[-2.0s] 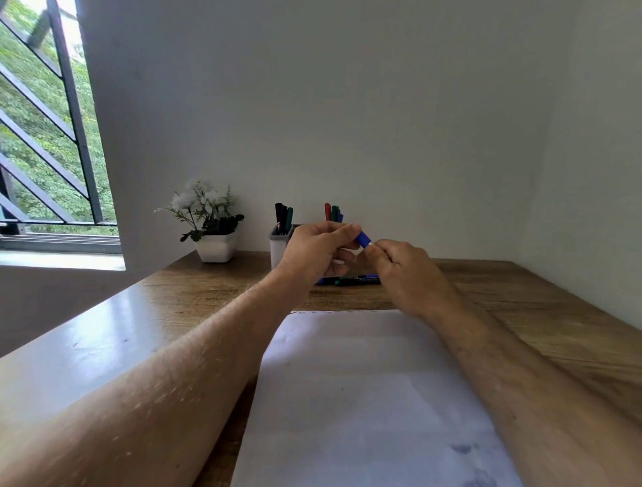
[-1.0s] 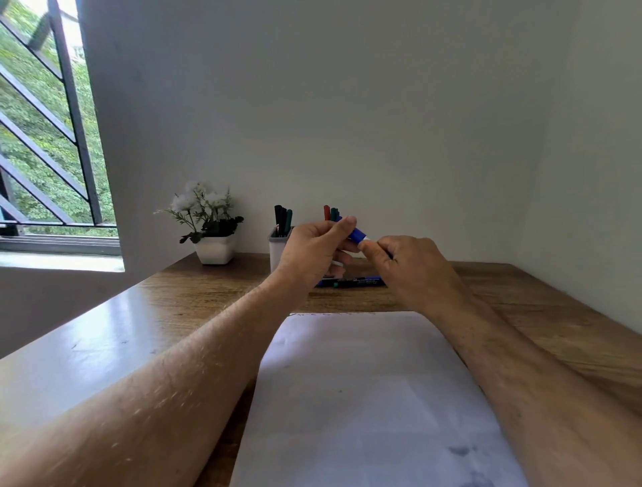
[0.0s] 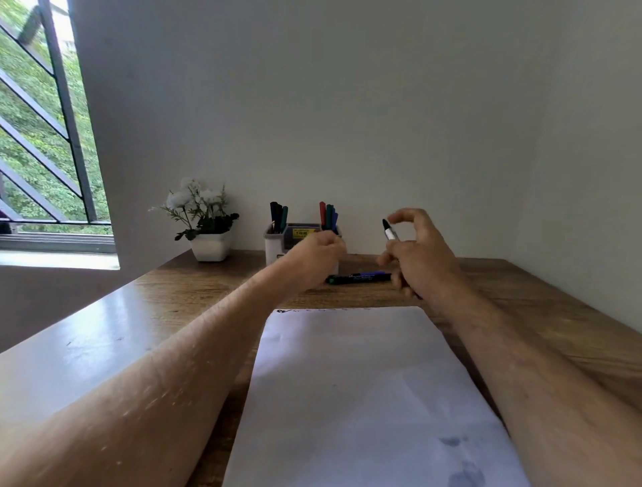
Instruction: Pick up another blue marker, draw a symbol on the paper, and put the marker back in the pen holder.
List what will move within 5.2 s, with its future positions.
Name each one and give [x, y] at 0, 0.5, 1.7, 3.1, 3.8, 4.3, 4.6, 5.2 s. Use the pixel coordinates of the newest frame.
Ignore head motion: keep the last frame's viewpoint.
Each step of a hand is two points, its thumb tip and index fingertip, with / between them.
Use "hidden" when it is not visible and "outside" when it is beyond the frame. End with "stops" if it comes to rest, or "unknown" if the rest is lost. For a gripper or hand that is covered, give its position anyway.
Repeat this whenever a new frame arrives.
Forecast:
blue marker with white label: [399, 252] [403, 250] [399, 273] [394, 246] [373, 238] [361, 245] [351, 246] [345, 252]
left hand: [343, 247]/[348, 256] [361, 319]/[354, 304] [359, 317]/[363, 306] [329, 244]/[335, 236] [313, 224]/[321, 229] [320, 226]/[322, 234] [318, 226]/[319, 230] [350, 249]/[324, 229]
right hand: [393, 238]/[385, 223] [379, 247]/[374, 269] [374, 274]/[373, 293] [372, 244]/[376, 247] [383, 231]/[390, 241] [367, 243]/[370, 243] [357, 243]/[363, 249] [350, 251]/[358, 260]

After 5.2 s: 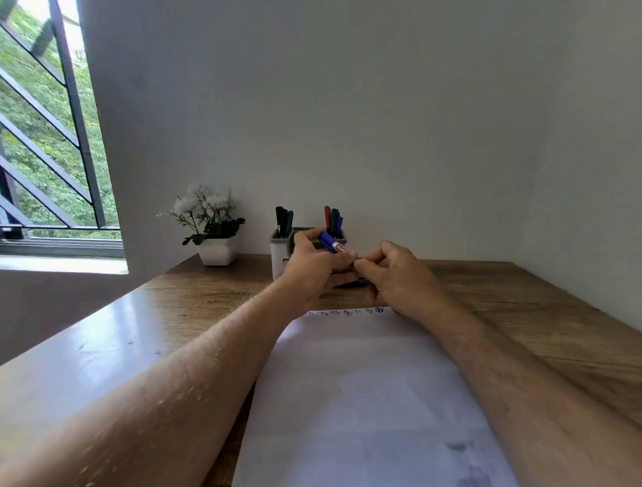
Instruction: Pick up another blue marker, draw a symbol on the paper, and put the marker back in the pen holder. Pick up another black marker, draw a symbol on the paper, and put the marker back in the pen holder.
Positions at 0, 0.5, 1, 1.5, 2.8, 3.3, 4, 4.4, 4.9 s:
blue marker with white label: [350, 257] [298, 212] [306, 196] [319, 208] [300, 229] stops
black marker with teal end: [358, 284] [358, 284] [358, 284] [358, 284] [358, 284] [358, 284] [356, 288] [361, 264] [383, 264]
left hand: [355, 254]/[329, 233] [310, 212]/[296, 168] [299, 184]/[299, 156] [314, 196]/[315, 171] [342, 281]/[351, 282] [350, 286]/[349, 283] [344, 289]/[342, 290] [368, 281]/[364, 285] [368, 233]/[362, 244]
right hand: [356, 256]/[363, 265] [356, 275]/[359, 282] [347, 277]/[351, 283] [348, 279]/[352, 286] [367, 276]/[364, 281] [369, 274]/[365, 279] [371, 272]/[367, 276] [372, 241]/[375, 273] [377, 232]/[361, 231]

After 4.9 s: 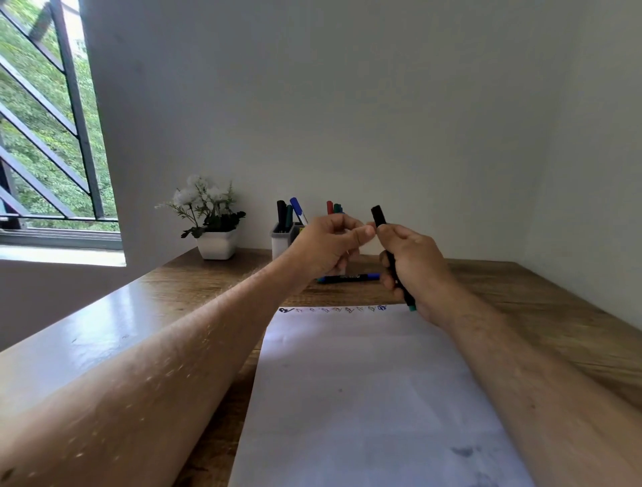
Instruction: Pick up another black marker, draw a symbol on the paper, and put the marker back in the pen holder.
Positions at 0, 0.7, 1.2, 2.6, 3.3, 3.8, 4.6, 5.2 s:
black marker with teal end: [393, 258] [381, 244] [385, 240] [424, 261] [418, 274] [420, 273] [431, 255] [419, 247]
left hand: [372, 228]/[366, 239] [356, 203]/[360, 226] [351, 203]/[356, 216] [383, 317]/[371, 315] [381, 318]/[381, 309] [381, 318]/[382, 308] [384, 296]/[382, 300] [333, 234]/[348, 234]
right hand: [381, 227]/[365, 227] [372, 225]/[362, 248] [374, 225]/[376, 258] [391, 274]/[390, 285] [388, 284]/[395, 297] [390, 284]/[396, 295] [398, 261]/[410, 270] [379, 245]/[392, 245]

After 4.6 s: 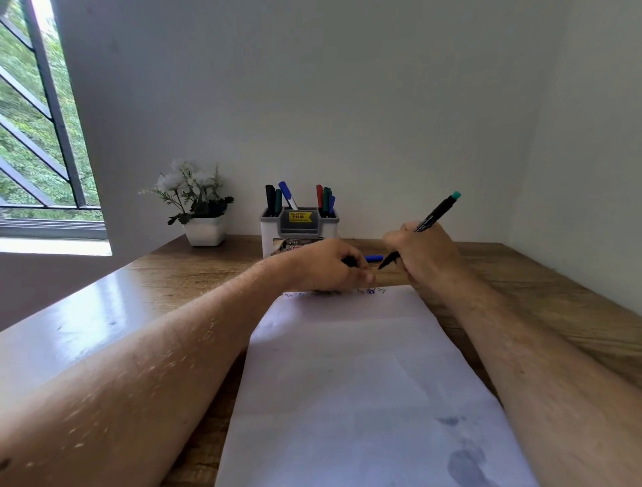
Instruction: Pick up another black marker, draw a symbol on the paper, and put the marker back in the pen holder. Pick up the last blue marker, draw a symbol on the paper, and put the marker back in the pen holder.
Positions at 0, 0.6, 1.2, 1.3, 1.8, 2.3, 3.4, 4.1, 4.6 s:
black marker with teal end: [419, 230] [407, 221] [380, 224] [380, 223] [371, 219] [362, 233] [337, 211] [302, 170] [317, 187]
left hand: [374, 277]/[372, 281] [323, 216]/[338, 217] [315, 222]/[335, 217] [316, 223]/[334, 217] [320, 212]/[323, 214] [320, 207]/[317, 209] [341, 204]/[315, 182] [281, 163]/[286, 139] [298, 188]/[311, 162]
right hand: [387, 242]/[399, 250] [368, 226]/[382, 226] [374, 219]/[365, 220] [373, 218]/[366, 219] [367, 218]/[368, 216] [354, 238]/[360, 240] [357, 234]/[355, 244] [348, 247]/[349, 254] [347, 246]/[350, 254]

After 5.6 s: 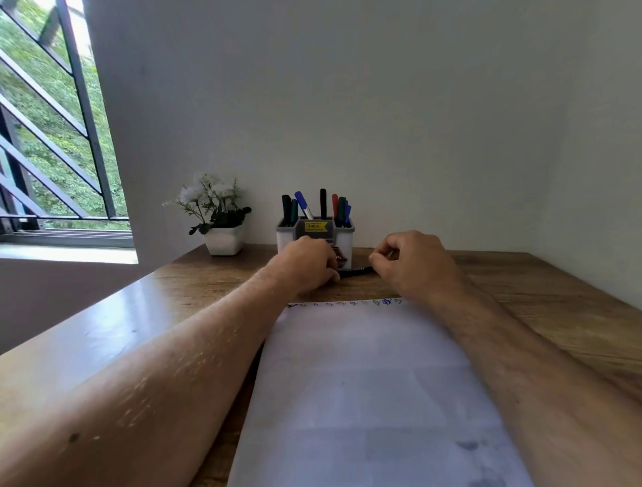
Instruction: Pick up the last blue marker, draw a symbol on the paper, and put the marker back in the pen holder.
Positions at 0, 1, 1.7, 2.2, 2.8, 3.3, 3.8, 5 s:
blue-capped black marker with teal end: [356, 272] [370, 261] [399, 255] [383, 253] [410, 264] [406, 263] [433, 254] [431, 263]
left hand: [339, 275]/[335, 270] [377, 282]/[370, 288] [358, 234]/[356, 241] [362, 219]/[366, 225] [326, 211]/[337, 200] [382, 306]/[379, 292] [387, 310]/[393, 302] [389, 310]/[392, 302]
right hand: [372, 252]/[373, 259] [377, 230]/[380, 264] [398, 243]/[374, 244] [372, 230]/[365, 259] [396, 254]/[390, 273] [400, 269]/[393, 264] [406, 275]/[405, 289] [409, 283]/[412, 299]

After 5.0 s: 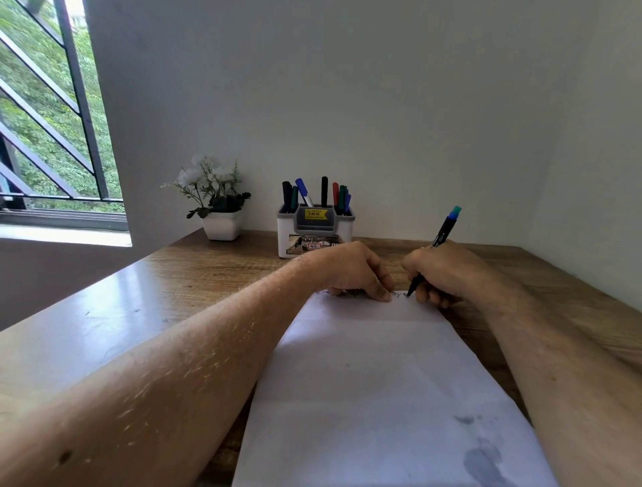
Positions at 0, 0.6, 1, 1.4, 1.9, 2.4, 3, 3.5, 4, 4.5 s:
blue-capped black marker with teal end: [433, 251] [453, 224] [413, 230] [403, 225] [383, 218] [379, 230] [377, 240] [298, 173] [287, 188] [292, 198]
left hand: [388, 296]/[391, 289] [359, 226]/[372, 223] [336, 225]/[351, 205] [338, 223]/[347, 207] [337, 199]/[335, 204] [343, 198]/[337, 206] [352, 212]/[342, 213] [301, 169]/[279, 141] [287, 182]/[282, 147] [294, 193]/[289, 165]
right hand: [409, 271]/[411, 286] [418, 235]/[422, 241] [393, 223]/[384, 230] [406, 217]/[403, 221] [384, 225]/[380, 210] [377, 231]/[379, 235] [372, 232]/[379, 247] [361, 232]/[378, 263] [358, 231]/[374, 261] [355, 232]/[374, 264]

